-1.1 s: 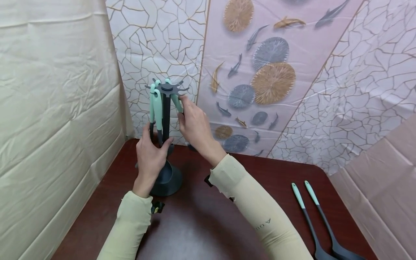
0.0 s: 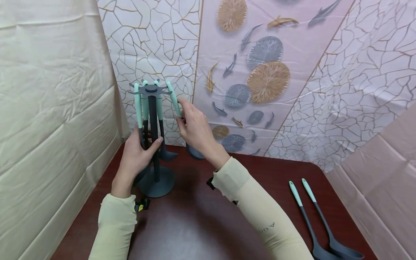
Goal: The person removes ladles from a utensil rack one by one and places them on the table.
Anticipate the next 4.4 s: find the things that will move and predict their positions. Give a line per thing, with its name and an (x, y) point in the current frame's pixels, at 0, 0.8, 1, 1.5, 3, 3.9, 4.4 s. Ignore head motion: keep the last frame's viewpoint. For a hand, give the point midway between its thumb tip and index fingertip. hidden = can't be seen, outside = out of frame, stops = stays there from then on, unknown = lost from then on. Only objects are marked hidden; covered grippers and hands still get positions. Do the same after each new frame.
gray ladle with mint handle: (181, 118) (184, 119) (187, 119) (196, 122) (208, 126) (218, 127) (223, 130)
right hand: (181, 108) (183, 107) (185, 108) (194, 108) (207, 113) (216, 112) (221, 115)

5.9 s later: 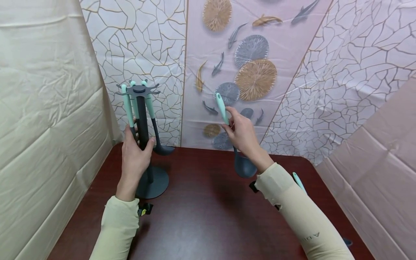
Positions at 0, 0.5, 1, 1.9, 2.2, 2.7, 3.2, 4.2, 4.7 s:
gray ladle with mint handle: (230, 134) (233, 134) (237, 135) (249, 142) (252, 144) (259, 149) (264, 153) (268, 160) (268, 165)
right hand: (226, 116) (229, 116) (235, 118) (246, 123) (250, 124) (257, 129) (262, 132) (266, 137) (266, 143)

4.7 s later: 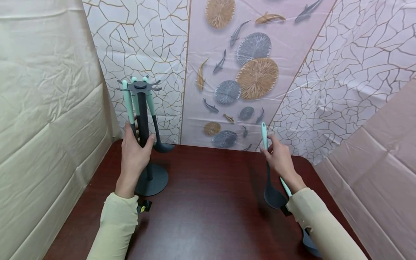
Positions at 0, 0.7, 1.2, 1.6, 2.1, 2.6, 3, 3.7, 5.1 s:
gray ladle with mint handle: (268, 164) (269, 173) (272, 181) (274, 186) (276, 193) (276, 199) (276, 203) stops
right hand: (267, 142) (268, 151) (269, 158) (271, 165) (272, 172) (272, 177) (273, 181) (273, 183) (272, 179)

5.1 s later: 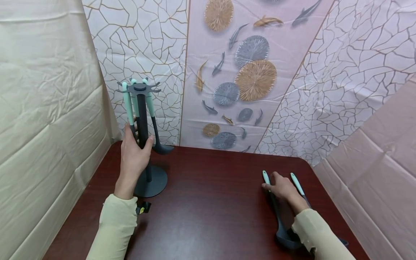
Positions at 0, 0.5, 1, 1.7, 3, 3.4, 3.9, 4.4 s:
right hand: (271, 180) (268, 172) (266, 166) (260, 157) (248, 147) (242, 143) (233, 139) (226, 136)

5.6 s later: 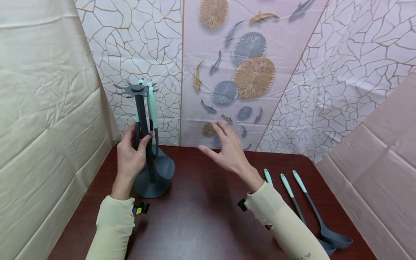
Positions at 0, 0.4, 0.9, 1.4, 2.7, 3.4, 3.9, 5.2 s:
right hand: (210, 134) (207, 134) (201, 131) (186, 126) (162, 112) (159, 108) (159, 107) (165, 104)

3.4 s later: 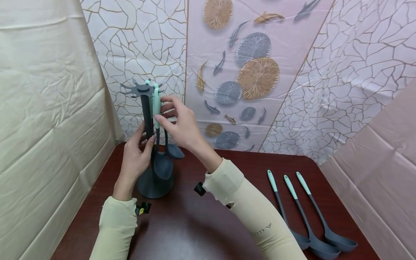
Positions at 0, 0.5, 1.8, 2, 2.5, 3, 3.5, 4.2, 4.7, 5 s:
gray ladle with mint handle: (157, 131) (161, 133) (168, 132) (169, 131) (175, 129) (181, 131) (192, 132) (201, 133) (208, 135) (214, 136)
right hand: (163, 108) (163, 107) (169, 104) (171, 104) (176, 101) (182, 102) (192, 104) (203, 105) (209, 106) (215, 108)

